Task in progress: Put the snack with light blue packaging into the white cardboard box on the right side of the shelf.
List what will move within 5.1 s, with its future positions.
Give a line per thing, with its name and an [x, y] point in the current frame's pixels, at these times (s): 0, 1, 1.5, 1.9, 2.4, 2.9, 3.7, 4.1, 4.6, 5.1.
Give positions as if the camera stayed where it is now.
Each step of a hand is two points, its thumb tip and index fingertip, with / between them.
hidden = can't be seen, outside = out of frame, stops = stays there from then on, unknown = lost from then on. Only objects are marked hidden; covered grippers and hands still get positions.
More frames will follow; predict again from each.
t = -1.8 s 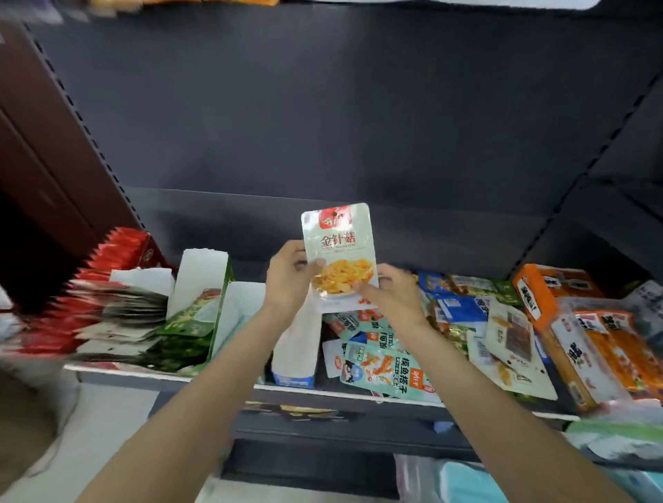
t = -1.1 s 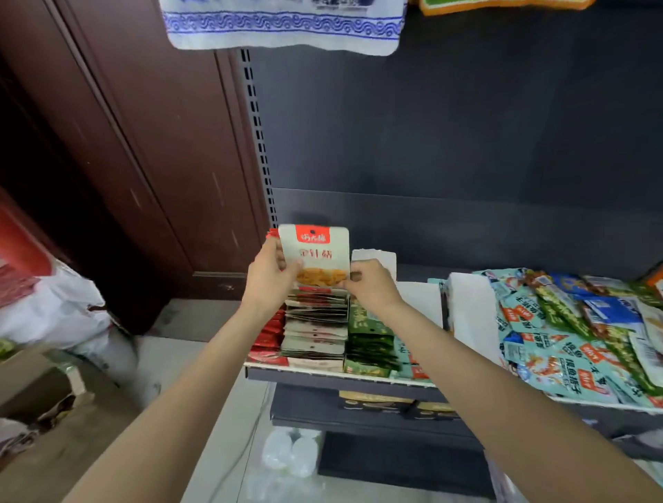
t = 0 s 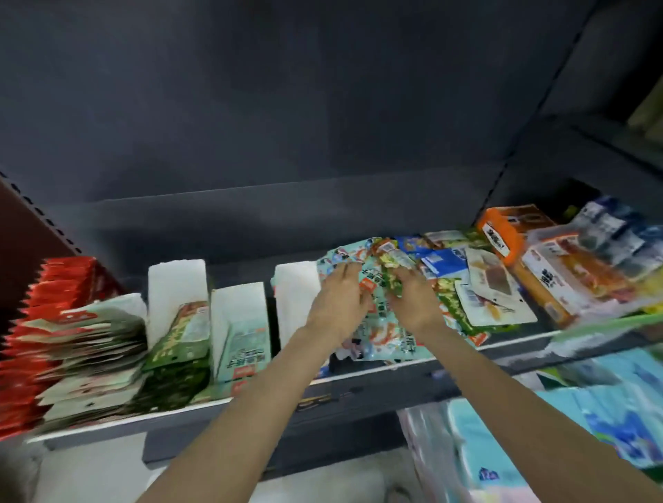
cream enoki mushroom snack packet: [490, 275] [436, 265] [279, 239] [107, 266] [123, 303] [97, 306] [97, 306] [97, 306] [97, 306] hidden
cream enoki mushroom snack packet: hidden hidden [487, 280] [487, 280] [487, 280] [487, 280] [500, 285] [440, 258] [266, 247] [94, 271]
left hand: [366, 288]/[359, 263] [433, 260]/[428, 228] [255, 249]/[249, 251] [27, 285]/[24, 286] [48, 317]/[58, 314] [286, 281]/[295, 263] [418, 301]/[401, 276] [439, 253]/[432, 249] [250, 251]/[243, 254] [38, 280]/[40, 275]
right hand: [388, 290]/[390, 270] [454, 239]/[446, 226] [300, 252]/[291, 243] [111, 273]/[118, 274] [101, 301]/[96, 307] [318, 271]/[307, 266] [475, 288]/[472, 291] [461, 231]/[453, 225] [279, 243]/[274, 235] [75, 267]/[82, 272]

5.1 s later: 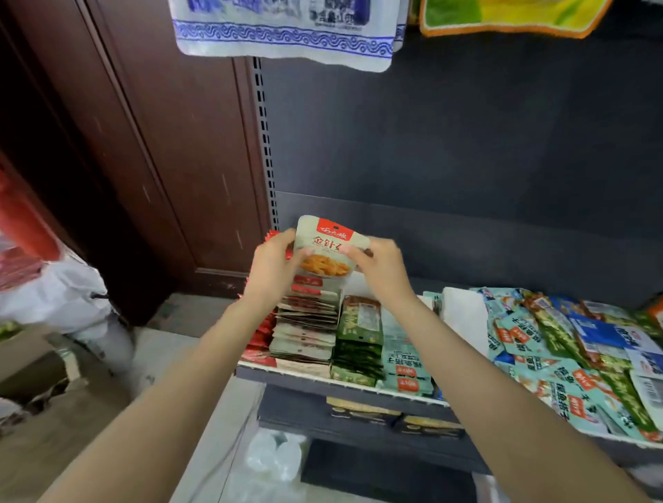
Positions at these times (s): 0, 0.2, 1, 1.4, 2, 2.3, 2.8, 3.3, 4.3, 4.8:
cream enoki mushroom snack packet: [327, 250] [319, 261] [295, 271] [295, 271] [295, 271] [295, 271] [295, 271] hidden hidden hidden
cream enoki mushroom snack packet: [652, 399] [652, 399] [652, 399] [652, 399] outside [616, 320] [487, 252] [337, 243] [321, 273] [306, 264]
left hand: [309, 246]/[305, 243] [296, 259]/[298, 251] [372, 278]/[374, 271] [567, 347]/[553, 323] [592, 379]/[571, 353] [626, 332]/[622, 360] [480, 261]/[475, 254] [309, 240]/[307, 244] [302, 263]/[301, 265] [488, 314]/[488, 306]
right hand: [342, 244]/[338, 249] [331, 252]/[329, 251] [400, 273]/[389, 264] [587, 360]/[598, 342] [658, 405]/[658, 391] outside [520, 288]/[517, 287] [353, 272]/[355, 274] [344, 277]/[334, 280] [505, 305]/[489, 296]

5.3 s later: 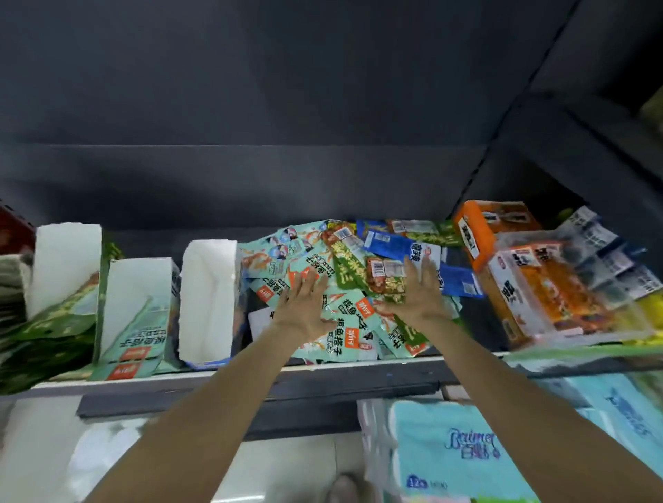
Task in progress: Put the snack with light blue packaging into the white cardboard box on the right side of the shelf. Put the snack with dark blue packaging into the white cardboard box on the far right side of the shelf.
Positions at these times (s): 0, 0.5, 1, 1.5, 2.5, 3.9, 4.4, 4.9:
dark blue and white konjac snack packet: [400, 248] [383, 257] [356, 269] [227, 267] [223, 346] [208, 361] stops
green snack packet: [392, 285] [392, 285] [392, 285] [392, 285] [392, 285] [387, 298] [346, 258] [124, 261]
left hand: [335, 319]/[324, 269] [337, 320]/[327, 273] [343, 287]/[338, 245] [217, 295]/[218, 280] [196, 343]/[199, 352] [330, 306]/[329, 283] [324, 260]/[326, 271] [81, 275]/[65, 276]
right hand: [378, 304]/[411, 254] [389, 293]/[389, 268] [385, 267]/[360, 262] [238, 280]/[237, 270] [250, 337]/[235, 323] [360, 334]/[369, 287] [361, 255]/[365, 263] [133, 304]/[132, 282]

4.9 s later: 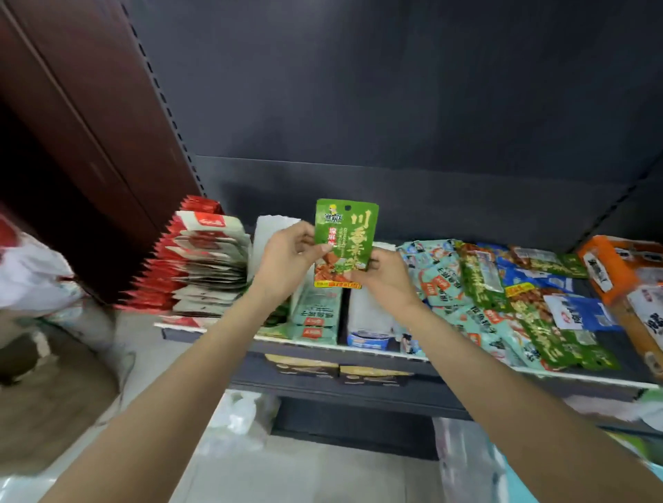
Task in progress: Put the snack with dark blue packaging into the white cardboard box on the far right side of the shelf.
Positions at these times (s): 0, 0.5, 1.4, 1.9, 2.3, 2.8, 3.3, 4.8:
green snack packet: [344, 244] [267, 251] [277, 265] [274, 276] [274, 276] [274, 276] [274, 276] hidden
green snack packet: [483, 275] [483, 275] [483, 275] [483, 275] [480, 273] [487, 268] [379, 227] [274, 274]
left hand: [329, 248]/[326, 246] [245, 257]/[234, 249] [261, 284]/[259, 276] [385, 265]/[390, 255] [451, 302]/[439, 269] [485, 262]/[476, 255] [376, 213]/[378, 213] [424, 272]/[426, 258]
right hand: [344, 277]/[344, 261] [269, 263]/[273, 255] [300, 285]/[280, 265] [413, 276]/[402, 262] [475, 306]/[496, 269] [510, 262]/[511, 255] [391, 225]/[385, 223] [451, 276]/[446, 263]

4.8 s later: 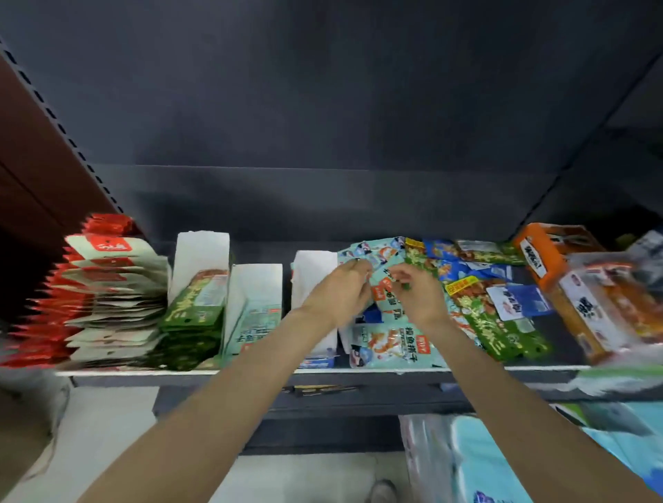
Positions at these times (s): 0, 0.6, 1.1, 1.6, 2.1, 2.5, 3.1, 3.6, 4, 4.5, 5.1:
green snack packet: [418, 257] [430, 262] [404, 232] [176, 259] [180, 288] [188, 293] [197, 300] [197, 300] [197, 300] [197, 300] hidden
green snack packet: [482, 316] [482, 316] [482, 316] [482, 316] [482, 316] [482, 316] [467, 300] [479, 300] [411, 262] [243, 256] [219, 287]
left hand: [365, 282]/[368, 266] [395, 298]/[385, 282] [367, 222]/[371, 229] [162, 250]/[175, 240] [147, 288]/[173, 280] [205, 297]/[199, 284] [414, 305]/[412, 274] [431, 283]/[426, 286] [406, 253]/[400, 250] [187, 258]/[174, 240] [161, 294]/[177, 285]
right hand: [395, 281]/[389, 268] [429, 287]/[423, 289] [413, 234]/[405, 214] [203, 257]/[215, 262] [197, 294]/[190, 279] [244, 288]/[226, 274] [462, 319]/[472, 289] [483, 291]/[478, 295] [432, 277]/[434, 251] [242, 254]/[251, 235] [188, 315]/[181, 288]

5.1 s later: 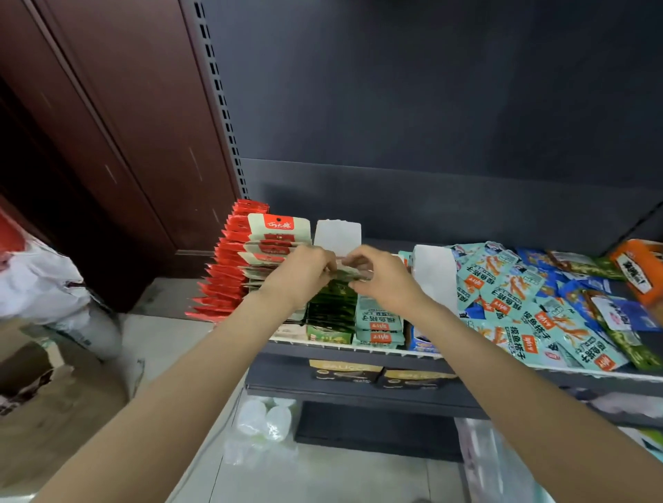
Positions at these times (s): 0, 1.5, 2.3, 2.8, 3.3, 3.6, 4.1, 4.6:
green snack packet: [349, 270] [305, 274] [305, 274] hidden hidden hidden hidden hidden
green snack packet: [634, 348] [626, 337] [501, 262] [368, 260] [347, 259] [347, 266] [325, 267] [325, 267]
left hand: [325, 267]/[334, 261] [549, 326]/[530, 292] [494, 257]/[490, 248] [356, 237]/[353, 247] [328, 250]/[335, 241] [354, 265]/[347, 256] [528, 272]/[515, 251] [525, 307]/[499, 255]
right hand: [347, 287]/[342, 264] [613, 334]/[591, 286] [541, 280]/[535, 263] [373, 252]/[381, 242] [360, 260]/[360, 260] [377, 261]/[356, 255] [531, 275]/[517, 266] [549, 276]/[572, 250]

